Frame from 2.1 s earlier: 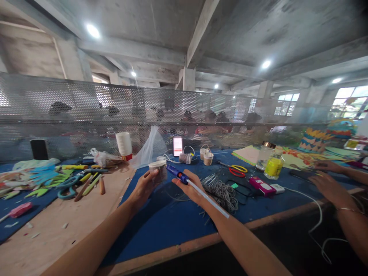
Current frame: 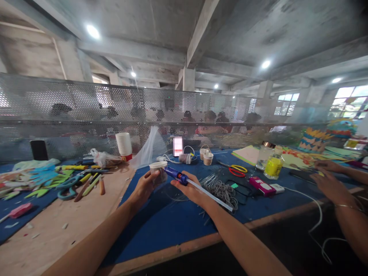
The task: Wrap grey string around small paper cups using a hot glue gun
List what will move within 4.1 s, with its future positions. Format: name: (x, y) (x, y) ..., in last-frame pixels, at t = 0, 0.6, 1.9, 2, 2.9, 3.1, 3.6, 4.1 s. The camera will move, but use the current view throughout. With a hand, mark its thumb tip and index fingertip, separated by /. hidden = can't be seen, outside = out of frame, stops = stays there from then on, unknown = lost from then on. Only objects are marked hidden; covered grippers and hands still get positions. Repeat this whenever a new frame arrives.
blue hot glue gun: (178, 176) (177, 177) (179, 175) (179, 175) (184, 168) (187, 164) (204, 164) (201, 157)
right hand: (172, 182)/(183, 185) (172, 183)/(183, 185) (173, 180)/(184, 184) (174, 179)/(184, 184) (179, 172)/(181, 176) (184, 169)/(187, 172) (204, 171)/(207, 167) (199, 161)/(198, 162)

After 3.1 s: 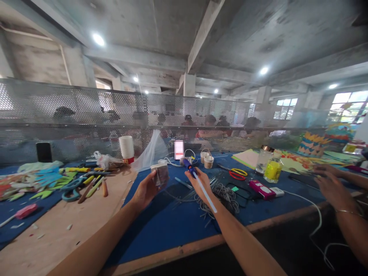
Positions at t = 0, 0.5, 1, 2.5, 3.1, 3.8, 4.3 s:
blue hot glue gun: (189, 166) (204, 167) (202, 160) (175, 180) (175, 180) (176, 179) (177, 178)
right hand: (186, 172)/(189, 175) (205, 174)/(208, 170) (200, 164)/(199, 165) (172, 187)/(178, 186) (172, 187)/(179, 186) (174, 184)/(180, 186) (174, 184)/(180, 185)

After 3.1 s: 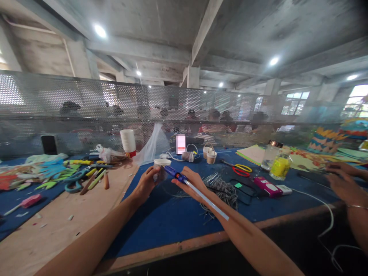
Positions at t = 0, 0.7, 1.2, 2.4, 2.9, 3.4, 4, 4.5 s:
blue hot glue gun: (175, 175) (176, 174) (178, 173) (180, 172) (181, 171) (186, 164) (203, 164) (200, 172)
right hand: (172, 182)/(180, 182) (174, 179)/(181, 181) (174, 179)/(181, 180) (176, 176)/(183, 181) (176, 176)/(183, 180) (183, 170)/(185, 171) (203, 171)/(207, 166) (202, 178)/(206, 172)

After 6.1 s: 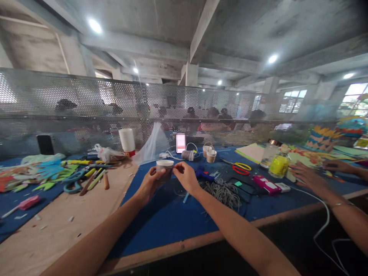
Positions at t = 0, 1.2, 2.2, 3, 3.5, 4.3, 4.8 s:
left hand: (165, 169)/(164, 166) (165, 169)/(167, 166) (165, 170)/(169, 166) stops

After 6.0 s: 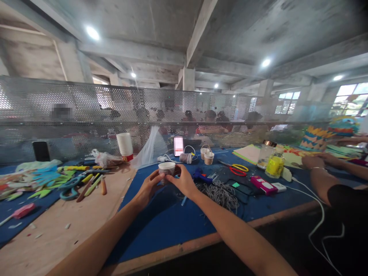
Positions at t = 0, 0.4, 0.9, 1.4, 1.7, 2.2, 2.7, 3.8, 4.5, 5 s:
right hand: (165, 177)/(172, 167) (165, 179)/(172, 167) (165, 180)/(171, 167) (166, 180)/(171, 168) (164, 180)/(170, 169) (164, 180)/(170, 169) (165, 180)/(170, 168) (171, 171)/(168, 171) (174, 168)/(170, 169) (202, 171)/(204, 169)

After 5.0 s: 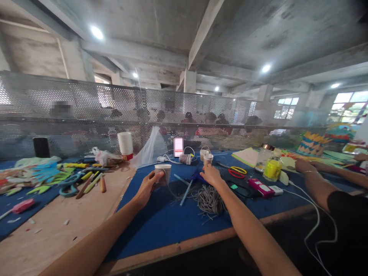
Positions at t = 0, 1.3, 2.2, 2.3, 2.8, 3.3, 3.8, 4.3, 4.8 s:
small paper cup wrapped in grey string: (163, 173) (159, 172) (158, 172) (158, 172) (160, 171) (159, 171) (159, 171) (159, 171) (156, 169)
blue hot glue gun: (198, 176) (208, 152) (185, 136) (184, 144) (175, 167) (175, 169) (177, 167) (179, 166) (174, 171)
strand of grey string: (174, 195) (174, 187) (174, 185) (175, 185) hidden hidden hidden hidden hidden
left hand: (163, 172)/(166, 171) (162, 171)/(160, 169) (161, 170)/(159, 170) (161, 170)/(160, 170) (163, 172)/(163, 169) (165, 173)/(162, 171) (165, 173)/(162, 169) (163, 172)/(160, 169) (161, 170)/(158, 166)
right hand: (201, 172)/(203, 171) (207, 158)/(212, 153) (178, 143)/(177, 144) (177, 150)/(176, 151) (171, 174)/(172, 171) (169, 177)/(166, 173) (170, 175)/(168, 173) (171, 173)/(170, 173) (169, 178)/(172, 180)

